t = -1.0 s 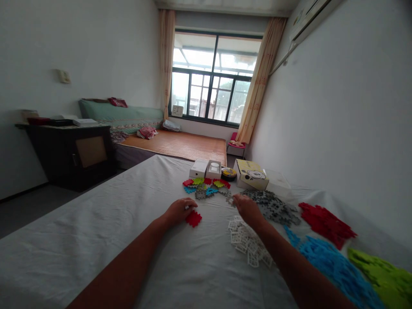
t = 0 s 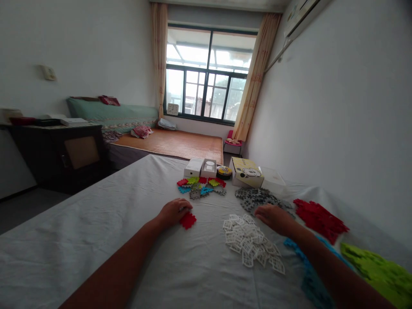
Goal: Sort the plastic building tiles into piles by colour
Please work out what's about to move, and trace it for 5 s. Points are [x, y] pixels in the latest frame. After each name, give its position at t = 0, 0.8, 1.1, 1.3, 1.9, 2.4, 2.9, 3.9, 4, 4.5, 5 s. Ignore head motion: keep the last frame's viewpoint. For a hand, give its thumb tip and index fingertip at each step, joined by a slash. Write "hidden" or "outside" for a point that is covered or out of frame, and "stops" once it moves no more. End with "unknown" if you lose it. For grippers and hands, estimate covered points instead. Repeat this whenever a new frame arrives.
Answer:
grey plastic tile: [220, 191] [214, 198] [214, 199] [214, 199] [232, 191] hidden hidden hidden hidden hidden hidden
grey plastic tile: [209, 187] [209, 187] [209, 187] [209, 187] [209, 187] [207, 190] [206, 202] [215, 198] [221, 196] hidden hidden
lime green tile: [213, 183] [213, 183] [213, 183] [213, 183] [213, 183] [213, 183] [213, 183] [213, 183] [213, 183] [213, 183] [204, 188]
left hand: [188, 209]/[193, 211] [187, 210]/[192, 212] [187, 210]/[191, 211] [187, 211]/[191, 212] [186, 211]/[191, 212] [185, 212]/[191, 212] [185, 211]/[192, 212] [186, 211]/[191, 211] [187, 211]/[191, 211] [185, 212]/[191, 212] [176, 198]/[182, 193]
right hand: [259, 215]/[257, 218] [220, 192]/[219, 192] [253, 186]/[252, 183] [239, 190]/[238, 186] [236, 189]/[235, 188] [213, 196]/[207, 191] [211, 206]/[210, 206] [217, 202]/[215, 203] [223, 197]/[221, 197] [233, 188]/[226, 181] [204, 190]/[206, 185]

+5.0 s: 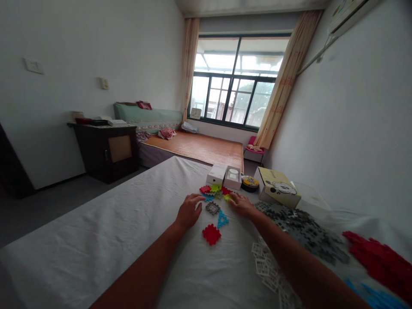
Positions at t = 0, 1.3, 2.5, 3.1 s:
red plastic tile: hidden [235, 228] [239, 240] [340, 236]
red plastic tile: [225, 191] [229, 213] [233, 213] [233, 213]
red plastic tile: [205, 190] [204, 219] stops
lime green tile: [229, 197] [217, 235] stops
lime green tile: [215, 189] [214, 210] [216, 211] [215, 208]
blue plastic tile: [207, 198] [207, 228] hidden hidden
left hand: [200, 205]/[207, 200] [207, 204]/[210, 204] [209, 207]/[210, 206] [209, 206]/[208, 205]
right hand: [229, 200]/[230, 195] [237, 229]/[238, 226] [238, 249]/[238, 226] [344, 240]/[345, 240]

